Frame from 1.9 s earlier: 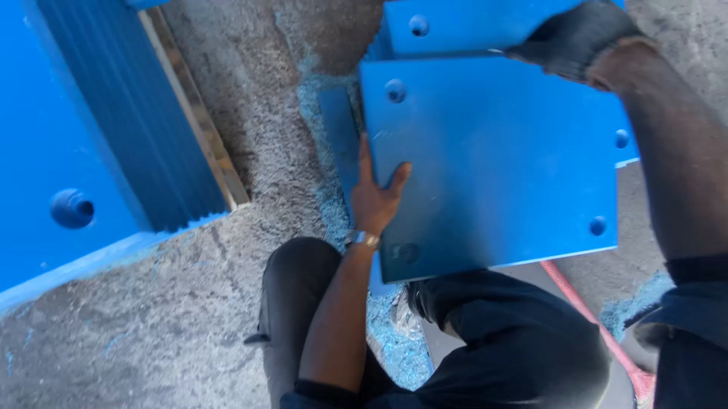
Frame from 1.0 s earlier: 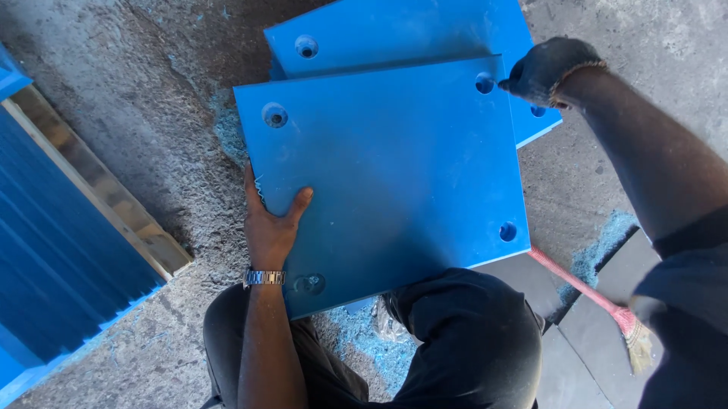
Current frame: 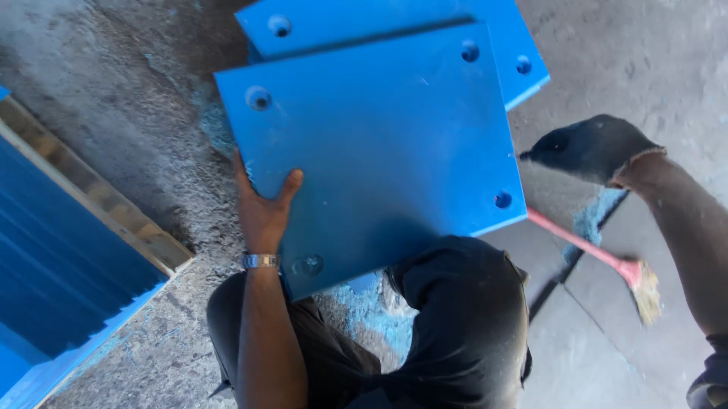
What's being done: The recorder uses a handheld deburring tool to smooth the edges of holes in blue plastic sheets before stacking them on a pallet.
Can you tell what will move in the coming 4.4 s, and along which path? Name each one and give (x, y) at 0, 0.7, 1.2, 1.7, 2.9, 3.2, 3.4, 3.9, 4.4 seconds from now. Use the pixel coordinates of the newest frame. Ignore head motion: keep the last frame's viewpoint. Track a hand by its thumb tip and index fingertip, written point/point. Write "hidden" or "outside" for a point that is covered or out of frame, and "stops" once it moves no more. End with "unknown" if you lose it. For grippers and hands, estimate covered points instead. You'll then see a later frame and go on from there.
blue plastic sheet with corner holes: (375, 155) (367, 146) (367, 144) (364, 139) outside outside outside outside outside
small handheld deburring tool: (524, 156) (528, 191) (502, 181) (542, 162) (152, 126) (45, 188) outside outside outside
left hand: (299, 175)/(234, 152) (302, 170)/(233, 147) (297, 168)/(231, 144) (269, 179)/(253, 176) outside outside outside outside outside
right hand: (536, 150)/(532, 137) (534, 197)/(541, 199) (501, 180)/(521, 188) (531, 169)/(525, 181) (140, 153)/(184, 160) (31, 215)/(60, 203) outside/(35, 209) outside outside

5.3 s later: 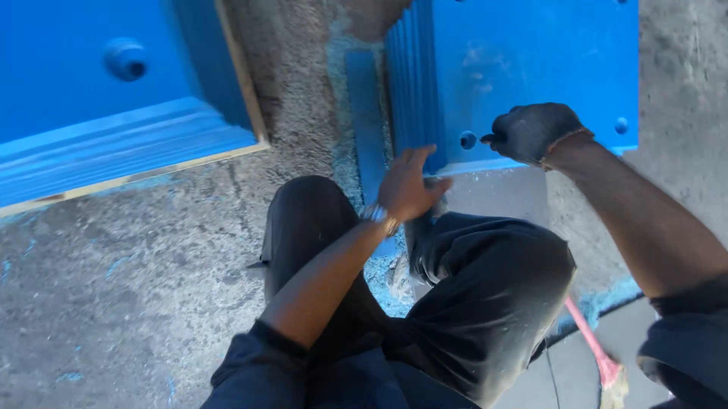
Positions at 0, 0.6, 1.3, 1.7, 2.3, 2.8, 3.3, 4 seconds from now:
blue plastic sheet with corner holes: (535, 68) (535, 68) (535, 68) (535, 68) (535, 68) (535, 69) (522, 65) (508, 72)
small handheld deburring tool: (489, 139) (485, 129) (477, 125) (508, 134) (472, 151) (529, 131) (599, 180) (598, 192)
left hand: (449, 185)/(435, 148) (471, 166)/(429, 112) (474, 163)/(430, 109) (468, 164)/(462, 128) (471, 168)/(459, 127) (478, 165)/(483, 132) (419, 177)/(424, 149) (427, 101)/(376, 78)
right hand: (486, 146)/(504, 143) (485, 134)/(500, 132) (478, 127)/(502, 134) (508, 140)/(516, 138) (491, 175)/(494, 170) (527, 136)/(537, 150) (605, 183)/(612, 189) (597, 192)/(613, 212)

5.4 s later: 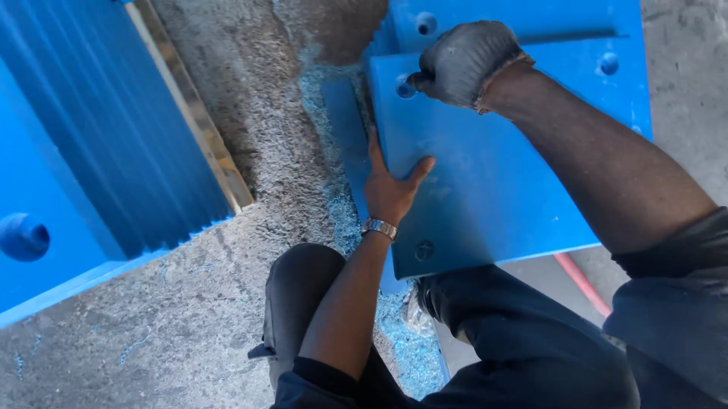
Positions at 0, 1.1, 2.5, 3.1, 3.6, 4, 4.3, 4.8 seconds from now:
blue plastic sheet with corner holes: (506, 157) (504, 156) (471, 166) (457, 171) (474, 175) (335, 179) (107, 216) outside
small handheld deburring tool: (414, 80) (412, 64) (584, 93) (625, 114) hidden hidden hidden hidden
left hand: (430, 162)/(368, 128) (423, 159)/(364, 122) (396, 160)/(338, 122) (377, 164)/(333, 141) (348, 188)/(343, 200) outside/(79, 345) outside outside
right hand: (421, 85)/(442, 78) (413, 65)/(444, 64) (586, 100)/(612, 95) (622, 120)/(632, 140) (485, 200)/(476, 200) (442, 134)/(436, 127) (314, 102)/(325, 85) (89, 81)/(118, 65)

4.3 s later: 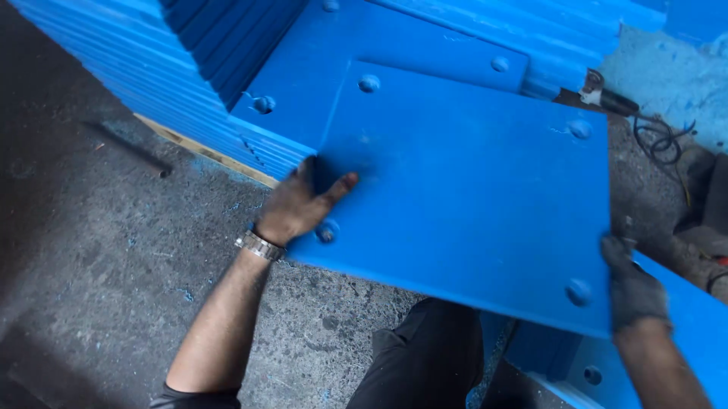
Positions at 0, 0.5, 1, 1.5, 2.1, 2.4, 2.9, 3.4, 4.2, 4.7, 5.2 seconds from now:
blue plastic sheet with corner holes: (457, 191) (402, 85) (396, 74) (385, 90) (438, 152) stops
blue plastic sheet with corner holes: (688, 341) (688, 341) (688, 341) (688, 341) (688, 341) (688, 341) (688, 341) outside (702, 292) (676, 252) (660, 245)
small handheld deburring tool: hidden hidden (484, 174) (470, 172) (622, 337) (626, 376) (629, 384) (626, 363) (631, 278) (612, 235) hidden
left hand: (356, 185)/(320, 159) (324, 158)/(301, 101) (322, 141)/(295, 83) (315, 133)/(291, 79) (544, 366)/(534, 318) (599, 398)/(580, 331) (594, 382)/(575, 324) (594, 381)/(572, 327) (568, 312)/(540, 262) (569, 300)/(538, 251) (568, 299)/(538, 249)
right hand: (607, 248)/(610, 244) (518, 141)/(525, 143) (471, 173)/(489, 165) (456, 197)/(471, 154) (623, 349)/(629, 331) (626, 392)/(637, 395) (629, 392)/(636, 400) (626, 372)/(639, 386) (631, 282)/(638, 289) (615, 238)/(633, 247) (601, 252)/(599, 246)

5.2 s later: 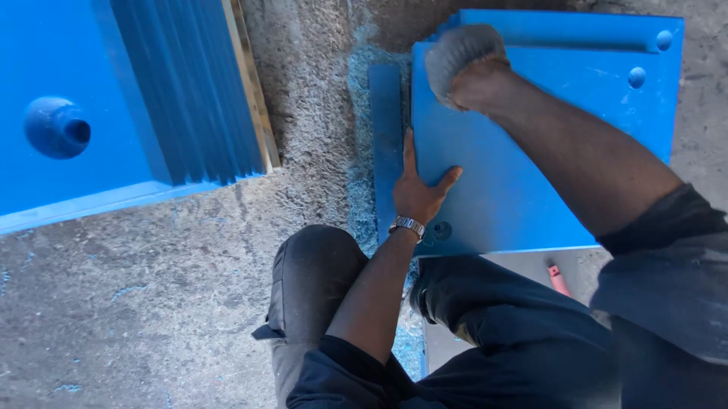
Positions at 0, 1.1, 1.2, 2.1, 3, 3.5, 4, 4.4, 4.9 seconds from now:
blue plastic sheet with corner holes: (537, 150) (546, 197) (544, 196) (537, 190) (537, 181) (539, 170) (536, 160) (542, 159) (545, 181)
small handheld deburring tool: hidden (655, 153) (668, 164) (660, 168) (672, 209) (621, 272) (595, 263) (627, 272) (627, 271)
left hand: (461, 173)/(407, 133) (453, 181)/(411, 146) (455, 179)/(410, 148) (447, 172)/(405, 150) (452, 165)/(404, 130) (465, 170)/(411, 119) (465, 166)/(407, 118) (467, 163)/(410, 112) (465, 107)/(434, 69)
right hand: (465, 86)/(459, 80) (656, 159)/(674, 167) (666, 170)/(688, 179) (657, 170)/(674, 181) (671, 209)/(676, 214) (619, 276)/(631, 288) (595, 278)/(604, 298) (625, 268)/(629, 288) (609, 273)/(603, 286)

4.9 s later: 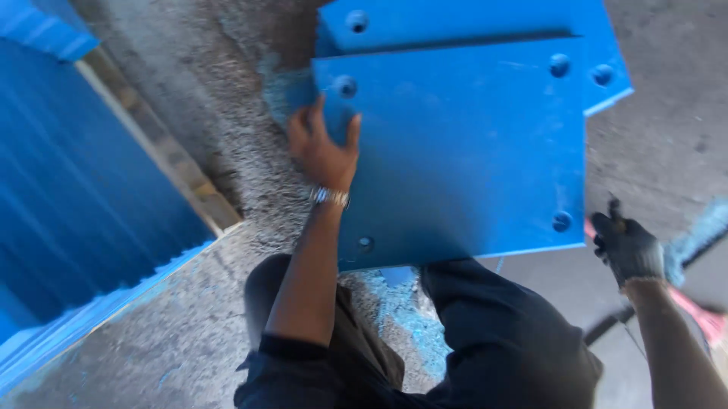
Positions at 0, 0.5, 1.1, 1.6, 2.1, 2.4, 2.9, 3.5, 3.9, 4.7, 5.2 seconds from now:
blue plastic sheet with corner holes: (455, 155) (453, 160) (415, 153) (196, 191) outside outside outside outside outside hidden hidden
small handheld deburring tool: (615, 211) (604, 216) (584, 161) (428, 33) (128, 114) (15, 113) outside outside outside (410, 146) (400, 142)
left hand: (360, 117)/(321, 96) (278, 135)/(307, 140) (261, 239)/(254, 216) outside outside outside outside outside outside (222, 323)/(258, 302) (369, 162)/(359, 148)
right hand: (596, 219)/(600, 234) (591, 223)/(580, 234) (542, 156)/(540, 152) (442, 58)/(445, 63) (119, 141)/(129, 138) (7, 141)/(56, 138) outside (5, 261)/outside (34, 241)/outside (417, 159)/(424, 149) (405, 151)/(415, 140)

